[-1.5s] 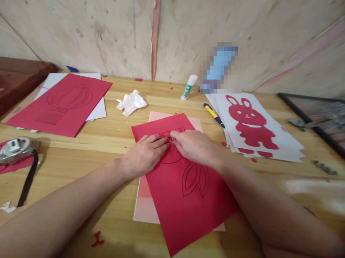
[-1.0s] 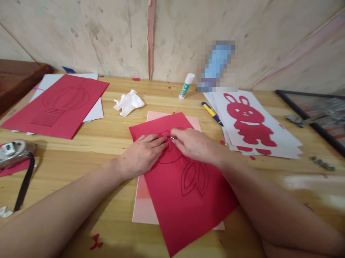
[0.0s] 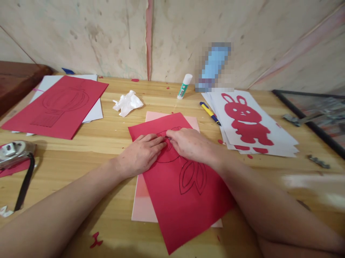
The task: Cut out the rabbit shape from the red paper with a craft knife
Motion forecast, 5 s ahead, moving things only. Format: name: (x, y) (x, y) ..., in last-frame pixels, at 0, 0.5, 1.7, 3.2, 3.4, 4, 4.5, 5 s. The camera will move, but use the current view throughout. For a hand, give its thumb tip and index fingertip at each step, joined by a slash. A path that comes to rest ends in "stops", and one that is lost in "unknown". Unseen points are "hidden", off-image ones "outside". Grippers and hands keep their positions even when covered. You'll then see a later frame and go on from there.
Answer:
red paper with rabbit outline: (178, 171) (178, 171) (178, 171) (178, 171) (178, 171) (178, 171) (180, 169) (185, 152)
silver craft knife: (183, 146) (184, 148) (191, 156) (192, 161) (192, 161) (188, 130) (217, 154) (211, 127)
left hand: (160, 152)/(167, 146) (160, 152)/(167, 145) (161, 152)/(167, 145) (160, 152)/(166, 145) (160, 151)/(166, 145) (160, 152)/(166, 144) (159, 152)/(165, 145) (162, 158)/(166, 155)
right hand: (172, 140)/(168, 140) (173, 140)/(169, 142) (174, 143)/(169, 143) (174, 143)/(173, 147) (174, 144)/(173, 147) (184, 131)/(184, 132) (211, 159)/(208, 154) (209, 128)/(198, 129)

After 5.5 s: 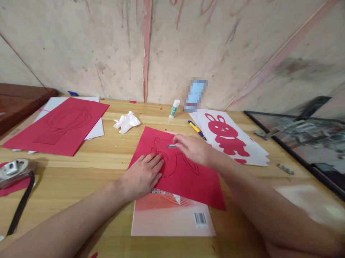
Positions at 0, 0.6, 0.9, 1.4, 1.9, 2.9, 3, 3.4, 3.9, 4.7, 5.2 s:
silver craft knife: (183, 146) (182, 152) (183, 151) (183, 153) (184, 154) (184, 154) (184, 154) (185, 155) (186, 157) (188, 159) (182, 160)
right hand: (178, 143)/(174, 143) (170, 151)/(170, 155) (171, 152)/(170, 155) (173, 153)/(169, 156) (174, 154)/(170, 156) (175, 153)/(170, 156) (175, 154)/(170, 156) stops

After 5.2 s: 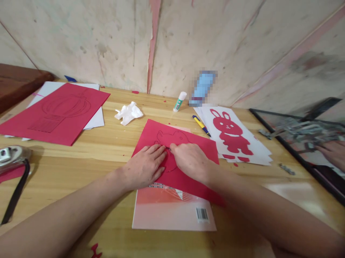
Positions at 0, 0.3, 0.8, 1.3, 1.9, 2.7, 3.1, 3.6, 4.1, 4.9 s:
silver craft knife: (186, 156) (184, 155) (183, 157) (184, 158) (186, 162) (190, 168) (190, 169) (190, 170) (191, 172) (191, 175)
right hand: (179, 151)/(174, 151) (175, 152)/(173, 153) (173, 152)/(173, 153) (174, 153)/(174, 155) (175, 154)/(175, 157) (174, 153)/(174, 157) (174, 153)/(174, 158) (174, 154)/(175, 160) (175, 156)/(175, 160) (175, 157)/(175, 162)

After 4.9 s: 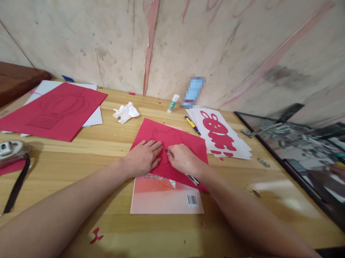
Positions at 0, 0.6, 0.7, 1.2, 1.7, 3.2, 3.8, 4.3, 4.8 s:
silver craft knife: (183, 168) (183, 169) (183, 169) (181, 167) (182, 148) (175, 139) stops
right hand: (169, 152)/(169, 157) (170, 154)/(169, 158) (169, 154)/(170, 158) (170, 155)/(169, 159) (173, 143)/(173, 146) (165, 140)/(162, 143) (164, 139)/(162, 142) stops

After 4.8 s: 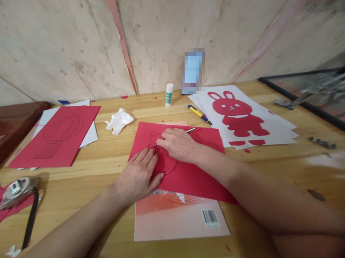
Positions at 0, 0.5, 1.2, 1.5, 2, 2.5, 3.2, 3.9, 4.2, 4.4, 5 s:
silver craft knife: (175, 138) (175, 138) (175, 138) (175, 138) (176, 137) (177, 139) (179, 141) (182, 142) (184, 143) (185, 144) (186, 146)
right hand: (163, 143)/(160, 145) (163, 143)/(161, 145) (163, 143)/(161, 145) (163, 143)/(162, 145) (164, 143)/(162, 145) (166, 144)/(163, 146) (166, 144)/(164, 146) (168, 144)/(166, 147) (170, 145)/(168, 148) stops

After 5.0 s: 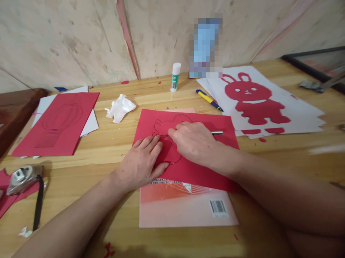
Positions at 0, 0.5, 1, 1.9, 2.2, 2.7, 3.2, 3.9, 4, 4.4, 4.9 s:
red paper with rabbit outline: (186, 145) (186, 145) (186, 145) (186, 145) (186, 146) (184, 144) (185, 144) (176, 149) stops
silver craft knife: (194, 134) (197, 136) (199, 138) (201, 138) (190, 126) (223, 115) (225, 114) (194, 105) (199, 104) (192, 140) (192, 141)
left hand: (167, 163)/(163, 144) (168, 163)/(163, 143) (168, 163)/(163, 143) (167, 163)/(162, 144) (166, 160)/(162, 141) (141, 141)/(139, 129) (141, 142)/(136, 130) (158, 160)/(167, 154) (157, 161)/(166, 153) (156, 165)/(169, 160) (156, 162)/(166, 151)
right hand: (178, 135)/(175, 138) (182, 137)/(177, 139) (183, 138)/(179, 141) (185, 140)/(182, 144) (178, 129)/(183, 130) (206, 125)/(214, 118) (217, 123)/(215, 118) (192, 106)/(187, 104) (185, 109)/(187, 102) (171, 139)/(171, 140) (176, 142)/(174, 146)

